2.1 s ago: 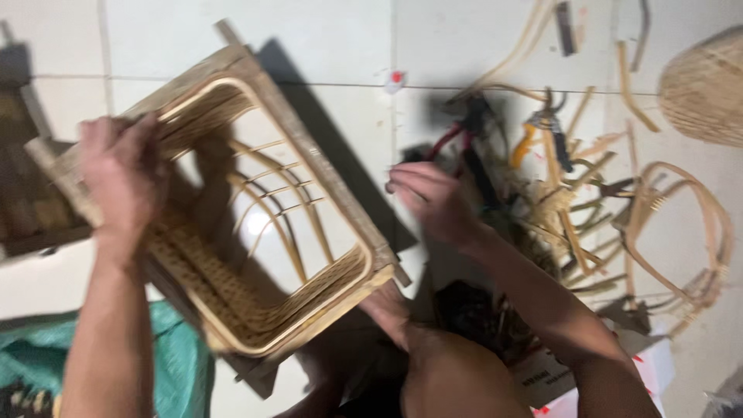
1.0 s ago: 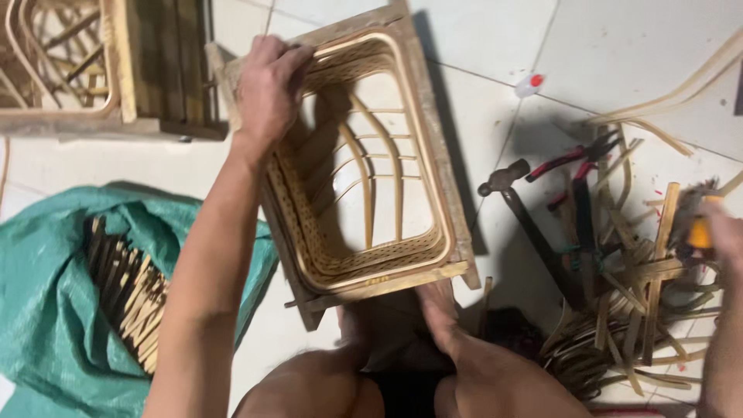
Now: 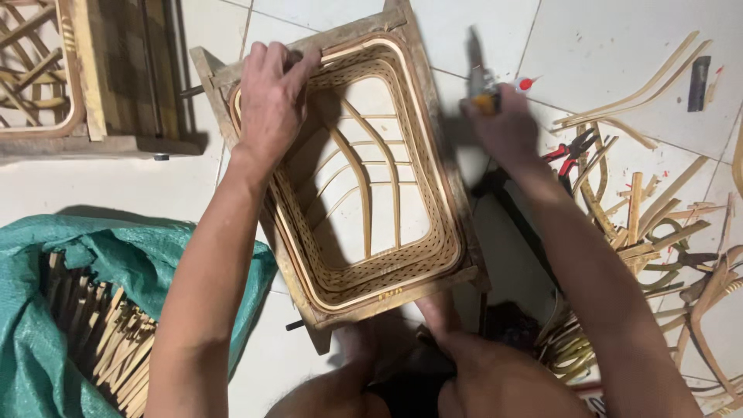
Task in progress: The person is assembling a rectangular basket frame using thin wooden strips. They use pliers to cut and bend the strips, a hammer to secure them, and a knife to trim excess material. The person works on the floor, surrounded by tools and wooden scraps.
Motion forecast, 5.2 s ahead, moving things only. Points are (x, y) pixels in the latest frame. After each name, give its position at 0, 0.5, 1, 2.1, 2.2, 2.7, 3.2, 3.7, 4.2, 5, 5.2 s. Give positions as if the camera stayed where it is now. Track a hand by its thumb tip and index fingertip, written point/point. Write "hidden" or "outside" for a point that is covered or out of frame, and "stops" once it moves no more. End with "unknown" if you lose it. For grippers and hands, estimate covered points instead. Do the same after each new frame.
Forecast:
pruning shears with orange and black handles: (482, 87) (484, 86) (484, 86) (484, 86) (467, 102) (417, 183) (333, 138) (321, 132) (360, 126) (366, 124) (347, 124)
right hand: (465, 103)/(492, 96) (409, 69)/(427, 22) (381, 47)/(377, 27) (449, 123)/(480, 98) (454, 118)/(474, 110) (405, 162)/(395, 158) (350, 157)/(351, 143) (342, 149)/(350, 112) (354, 145)/(359, 139) (353, 157)/(353, 157) (346, 151)/(347, 129)

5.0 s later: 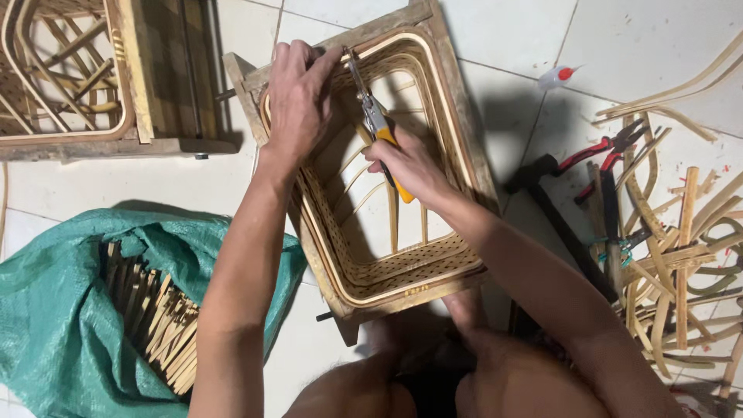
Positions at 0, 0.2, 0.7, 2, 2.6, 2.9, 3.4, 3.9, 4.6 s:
pruning shears with orange and black handles: (375, 118) (369, 120) (365, 117) (486, 79) (482, 66) stops
left hand: (325, 77)/(334, 52) (320, 79)/(332, 50) (315, 88)/(330, 53) (345, 84)/(335, 72) (340, 90)/(325, 75) (343, 91)/(327, 76) (343, 95)/(338, 75) (344, 98)/(341, 82) (348, 106)/(339, 92)
right hand: (371, 156)/(372, 156) (364, 150)/(365, 129) (362, 150)/(367, 104) (473, 88)/(511, 55) (348, 60)/(353, 76) (341, 68)/(345, 82) (342, 72)/(348, 78) (351, 79)/(354, 80) (346, 81)/(352, 90)

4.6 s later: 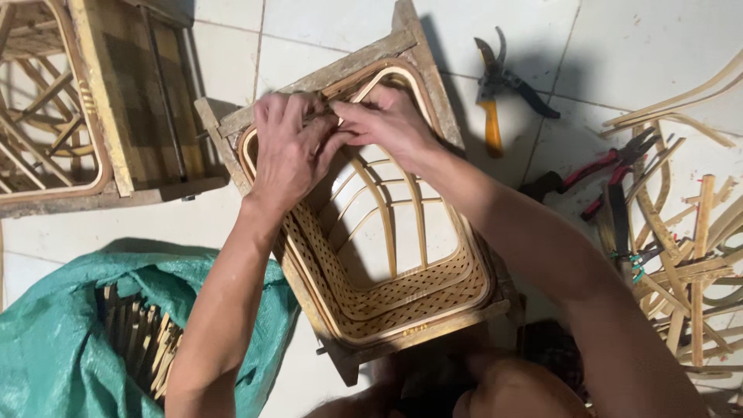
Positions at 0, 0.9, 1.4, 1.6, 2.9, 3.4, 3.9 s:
wooden mold box with woven basket: (366, 200) (379, 203) (344, 182) (343, 174) (355, 209) (360, 184) (353, 193)
small glue bottle with red cap: hidden outside (575, 36) (575, 36) (575, 36) (575, 36) hidden
left hand: (345, 134)/(334, 118) (355, 120)/(328, 136) (316, 98)/(311, 105) (297, 97)/(302, 99) (314, 125)/(303, 110) unknown
right hand: (341, 105)/(350, 111) outside/(580, 4) (553, 53)/(587, 41) (538, 211)/(525, 198) (364, 82)/(360, 49) (375, 331)/(374, 315) (372, 334)/(380, 324)

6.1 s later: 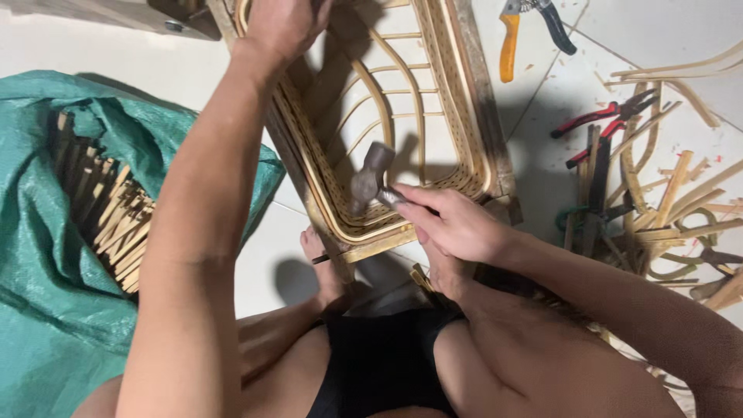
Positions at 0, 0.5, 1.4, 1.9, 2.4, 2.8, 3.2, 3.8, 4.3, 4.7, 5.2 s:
wooden mold box with woven basket: hidden hidden (347, 110) (357, 112) (359, 118) (366, 121) (363, 121) (370, 125) (368, 120) (372, 123) (385, 128)
ball-peen hammer: (406, 203) (427, 221) (524, 235) (567, 148) (472, 16) (552, 145) (530, 179) (519, 201) stops
right hand: (404, 212)/(390, 190) (424, 236)/(421, 214) (519, 237)/(521, 220) (552, 138)/(540, 137) outside (537, 132)/(543, 125) (514, 164)/(524, 150) (274, 147)/(289, 137) (277, 145)/(283, 145) (282, 139)/(287, 138) (464, 66)/(422, 58)

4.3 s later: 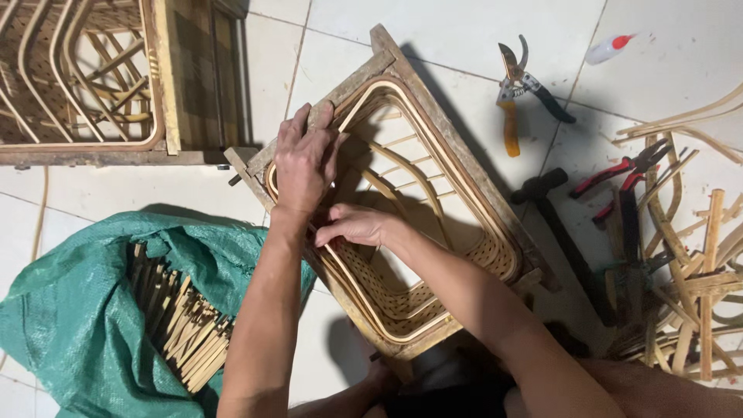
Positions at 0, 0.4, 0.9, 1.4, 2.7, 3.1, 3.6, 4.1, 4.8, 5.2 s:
wooden mold box with woven basket: (392, 209) (397, 208) (410, 209) (411, 211) (392, 202) (404, 205) (396, 203) (389, 212) stops
long curved bamboo strip: (691, 113) (691, 113) (691, 113) (691, 113) hidden outside outside (473, 180) (447, 181) (438, 182)
left hand: (340, 135)/(331, 133) (343, 134)/(335, 119) (353, 134)/(341, 104) (353, 133)/(343, 107) (350, 131)/(351, 115) (354, 136)/(356, 114) (342, 139)/(344, 117) (333, 139)/(336, 125) (333, 136)/(326, 114) (329, 140)/(339, 108)
right hand: (317, 239)/(322, 236) (320, 234)/(325, 228) (474, 149)/(435, 140) (465, 157)/(434, 146) (714, 128)/(716, 125) (656, 145)/(655, 138) (701, 177)/(692, 179) (416, 97)/(412, 115) (375, 135)/(365, 113) (361, 147)/(351, 125)

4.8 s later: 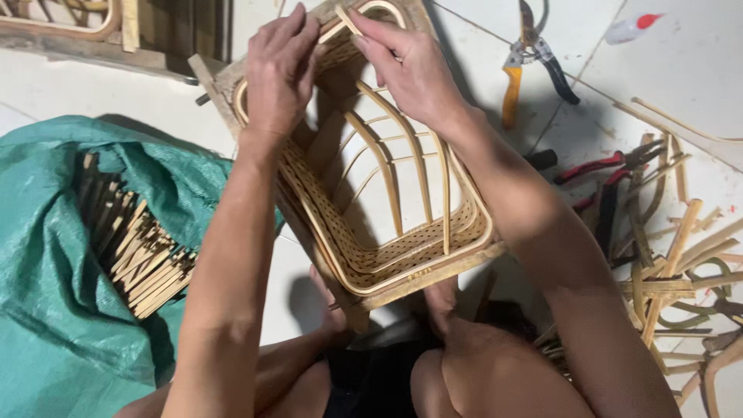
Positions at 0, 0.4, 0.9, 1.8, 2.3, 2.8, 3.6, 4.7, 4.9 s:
wooden mold box with woven basket: (366, 145) (366, 143) (376, 149) (425, 175) (410, 179) (429, 180) (440, 181) (427, 180) (423, 190)
ball-peen hammer: (543, 163) (543, 163) (543, 163) (543, 163) (567, 166) (618, 237) (349, 229) (380, 142) (446, 113)
left hand: (318, 47)/(313, 18) (313, 54)/(328, 12) (317, 58)/(341, 22) (330, 134)/(284, 128) (318, 166)/(278, 173) (330, 191)/(285, 189) (329, 185)/(292, 174) (311, 158)/(284, 164) (316, 158)/(283, 156)
right hand: (362, 46)/(355, 21) (345, 61)/(338, 35) (351, 71)/(343, 47) (544, 263)/(534, 241) (588, 188)/(613, 179) (604, 287)/(573, 276) (390, 198)/(364, 222) (318, 171)/(325, 160) (363, 118)/(361, 106)

